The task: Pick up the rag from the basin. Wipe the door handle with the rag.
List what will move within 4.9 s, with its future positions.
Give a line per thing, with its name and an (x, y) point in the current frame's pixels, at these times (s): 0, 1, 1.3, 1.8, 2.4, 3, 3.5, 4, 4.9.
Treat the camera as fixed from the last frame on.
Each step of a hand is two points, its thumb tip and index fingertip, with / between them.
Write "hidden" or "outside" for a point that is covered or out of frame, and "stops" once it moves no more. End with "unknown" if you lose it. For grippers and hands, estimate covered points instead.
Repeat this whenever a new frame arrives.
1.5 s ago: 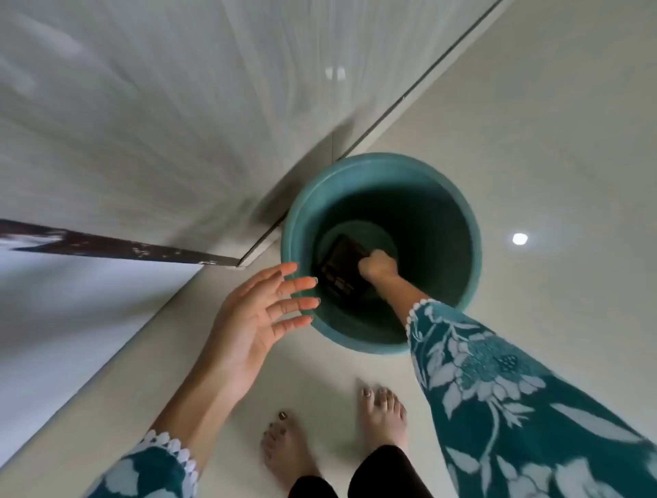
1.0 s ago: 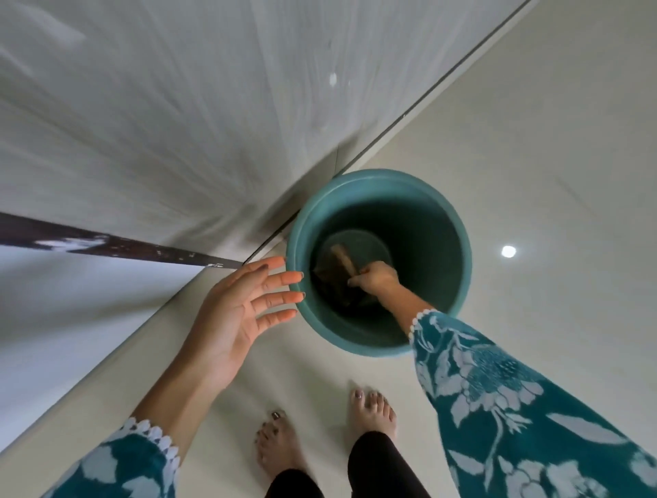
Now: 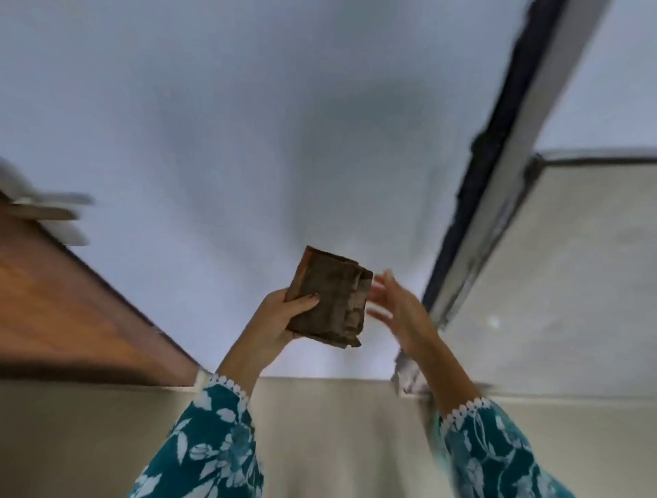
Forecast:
brown folded rag: (331, 297) (31, 259) (31, 207) (11, 195) (17, 198) (37, 201) (84, 204) (100, 241) (49, 245)
left hand: (319, 298)/(324, 293) outside/(46, 260) outside outside outside outside outside outside outside
right hand: (380, 272)/(366, 280) (29, 281)/(37, 237) (41, 223)/(39, 194) outside/(2, 196) outside/(15, 190) (23, 206)/(40, 190) (96, 219)/(81, 189) (101, 234)/(114, 222) (47, 233)/(56, 228)

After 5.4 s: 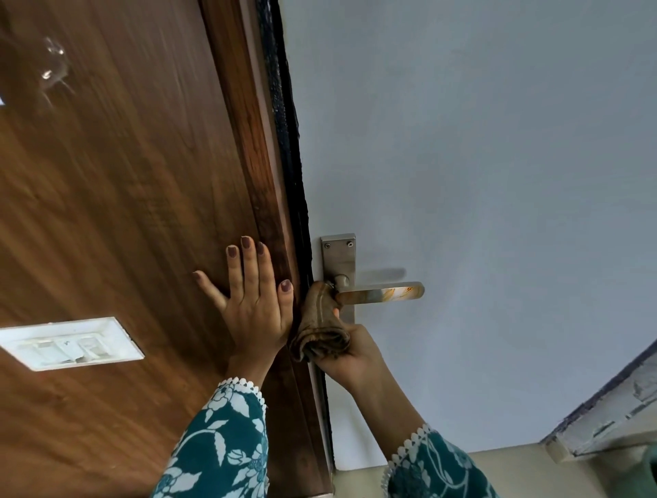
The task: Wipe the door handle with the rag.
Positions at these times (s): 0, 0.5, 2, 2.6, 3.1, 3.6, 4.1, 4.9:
brown folded rag: (319, 324) (399, 335) (346, 305) (386, 304) (324, 312) (375, 355) (375, 364) (347, 300)
left hand: (280, 276)/(257, 239) (280, 280)/(258, 243) (278, 282)/(258, 246) (279, 282)/(259, 247) (279, 281)/(259, 245) (333, 340)/(322, 299) (374, 359)/(364, 329) (288, 256)/(255, 219)
right hand: (317, 319)/(301, 304) (400, 317)/(391, 311) (356, 315)/(359, 297) (383, 312)/(395, 294) (326, 321)/(331, 304) (378, 339)/(371, 320) (373, 344)/(368, 335) (347, 302)/(348, 277)

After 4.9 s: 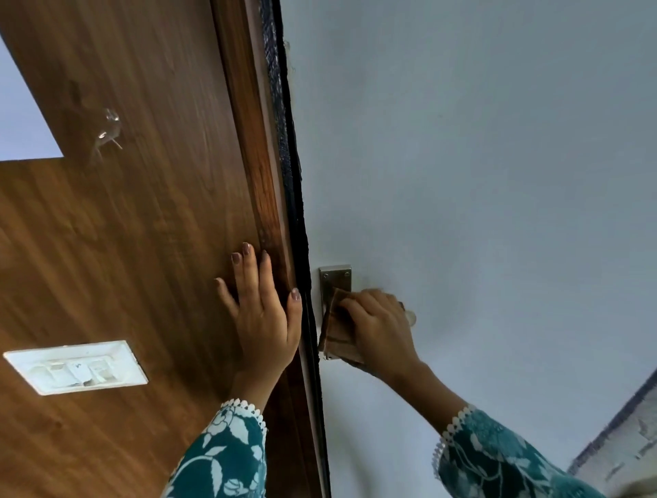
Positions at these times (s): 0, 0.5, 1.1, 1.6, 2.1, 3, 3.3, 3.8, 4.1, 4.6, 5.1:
brown folded rag: (344, 327) (357, 321) (352, 314) (391, 322) (369, 323) (337, 337) (388, 333) (368, 334) (395, 333) (430, 349) (435, 389)
left hand: (290, 284)/(261, 251) (291, 282)/(263, 251) (293, 285)/(267, 255) (292, 285)/(266, 256) (292, 284)/(268, 255) (293, 287)/(270, 258) (292, 287)/(271, 258) (293, 288)/(271, 259) (291, 286)/(271, 257) (346, 329)/(337, 289) (422, 373)/(421, 378)
right hand: (344, 329)/(345, 305) (342, 323)/(344, 304) (323, 322)/(320, 309) (376, 320)/(382, 301) (352, 332)/(355, 305) (348, 334)/(341, 323) (399, 326)/(393, 318) (376, 333)/(373, 320) (407, 330)/(405, 318) (435, 331)/(426, 321) (482, 369)/(447, 380)

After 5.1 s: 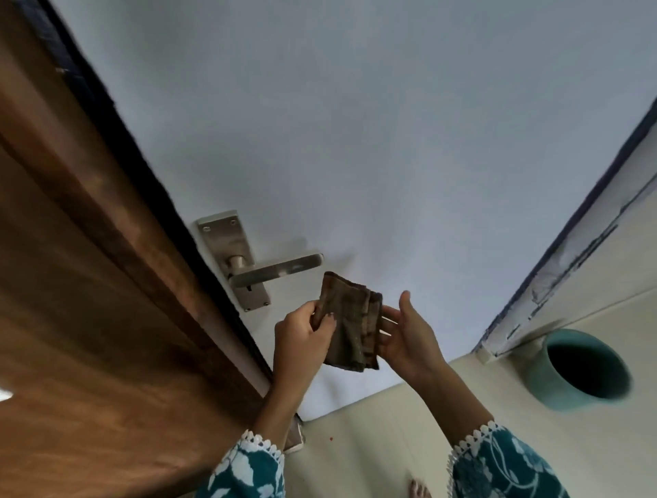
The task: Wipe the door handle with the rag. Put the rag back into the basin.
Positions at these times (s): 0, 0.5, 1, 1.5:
brown folded rag: (349, 322) (567, 342) outside (649, 376)
left hand: (334, 311)/(336, 315) (545, 318)/(541, 309) outside (640, 337)/(629, 341)
right hand: (394, 292)/(364, 308) (576, 342)/(573, 333) outside (651, 374)/(655, 379)

